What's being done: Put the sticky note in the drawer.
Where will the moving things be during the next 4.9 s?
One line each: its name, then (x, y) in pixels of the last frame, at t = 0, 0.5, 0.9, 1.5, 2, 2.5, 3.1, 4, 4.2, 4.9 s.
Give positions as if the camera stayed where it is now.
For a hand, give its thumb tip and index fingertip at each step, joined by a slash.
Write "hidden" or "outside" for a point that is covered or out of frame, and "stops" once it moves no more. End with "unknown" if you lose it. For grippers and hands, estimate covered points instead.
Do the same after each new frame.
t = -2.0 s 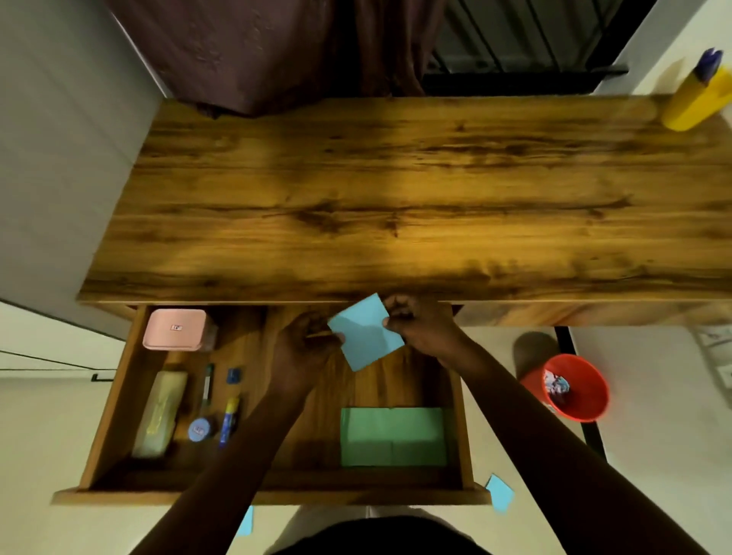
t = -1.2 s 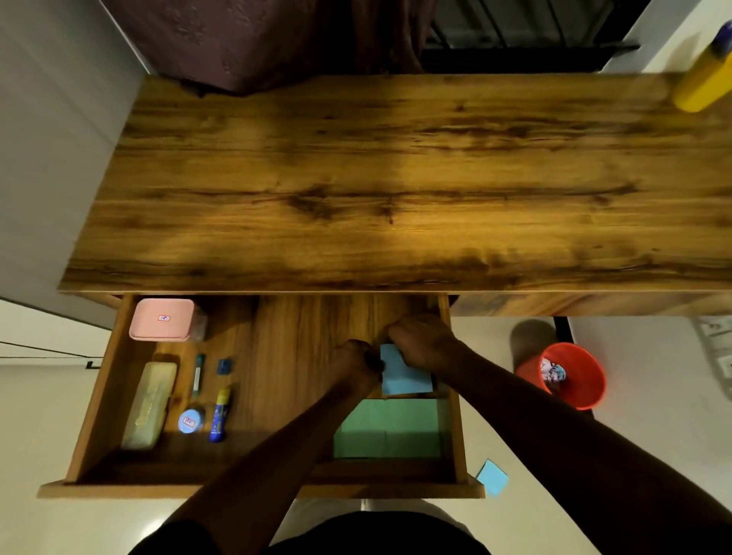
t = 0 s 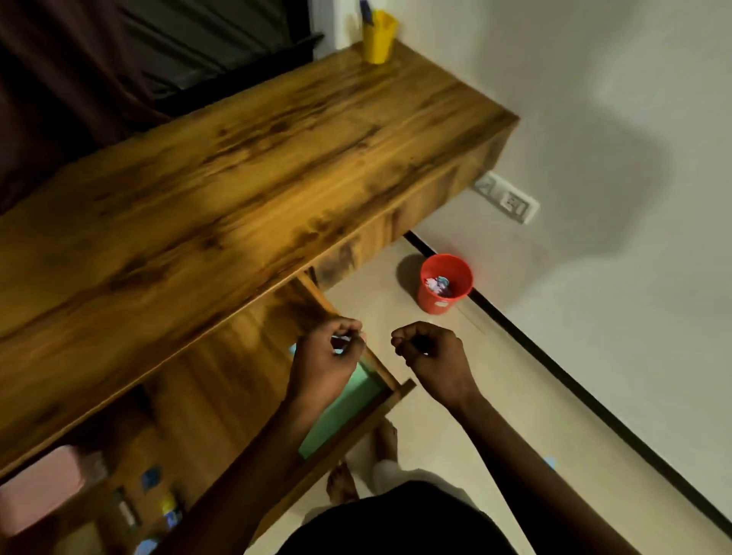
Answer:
blue sticky note pad: (455, 387) (455, 387) (455, 387) (455, 387) (459, 389) (481, 416) (510, 448) (589, 359) (589, 325) (323, 404)
blue sticky note pad: (550, 463) (550, 463) (550, 463) (550, 463) (550, 463) (550, 463) (539, 466) (639, 391) (648, 349) (418, 338)
left hand: (361, 334)/(361, 328) (516, 373)/(516, 369) (557, 401)/(556, 397) (479, 397)/(478, 386) (459, 394)/(456, 372) (483, 418)/(478, 413) (511, 450)/(509, 444) (591, 358)/(588, 357) (594, 324)/(582, 317) (320, 409)/(315, 400)
right hand: (403, 343)/(393, 341) (555, 412)/(546, 410) (599, 443)/(596, 438) (518, 430)/(515, 425) (486, 419)/(484, 414) (525, 449)/(528, 447) (533, 471)/(552, 477) (660, 406)/(660, 401) (676, 359)/(675, 354) (436, 325)/(432, 319)

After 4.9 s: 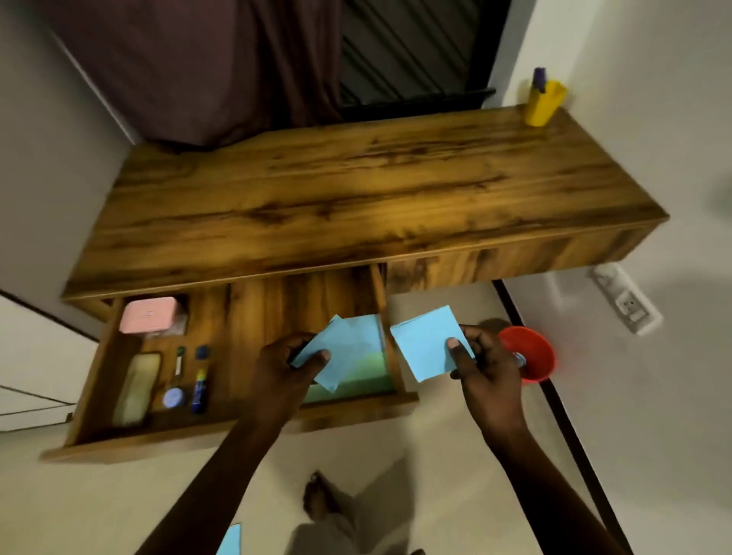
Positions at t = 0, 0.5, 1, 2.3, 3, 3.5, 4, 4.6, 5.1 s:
blue sticky note pad: (331, 352) (264, 372) (266, 382) (274, 388) stops
blue sticky note pad: (431, 342) (321, 327) (307, 332) (318, 338) stops
blue sticky note pad: (230, 540) (230, 540) (230, 540) (230, 540) (230, 540) (230, 540) (230, 540) (224, 550) outside
left hand: (325, 352)/(325, 344) (250, 357)/(257, 354) (252, 366)/(261, 359) (259, 357)/(256, 348) outside outside outside outside outside
right hand: (454, 341)/(452, 332) (330, 312)/(328, 310) (302, 316)/(299, 313) (286, 330)/(284, 318) (47, 546)/(40, 539) outside (203, 550)/(208, 536) (220, 542)/(223, 537) outside

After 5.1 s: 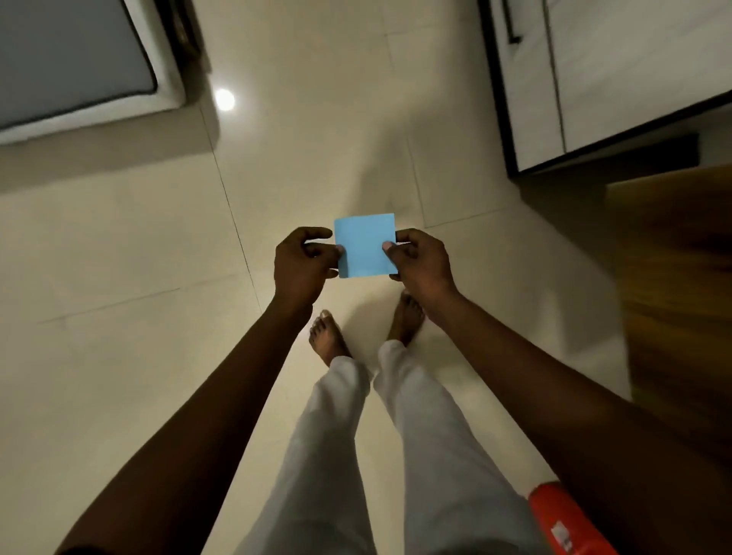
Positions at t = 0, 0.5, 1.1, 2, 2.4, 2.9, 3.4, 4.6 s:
blue sticky note pad: (366, 245) outside outside outside outside stops
wooden desk drawer: (681, 309) (681, 309) (681, 309) (681, 309) (681, 309) (681, 309) (681, 309) (724, 328)
left hand: (340, 253)/(331, 241) outside outside outside outside outside outside outside
right hand: (387, 244)/(390, 242) outside outside outside outside outside outside outside

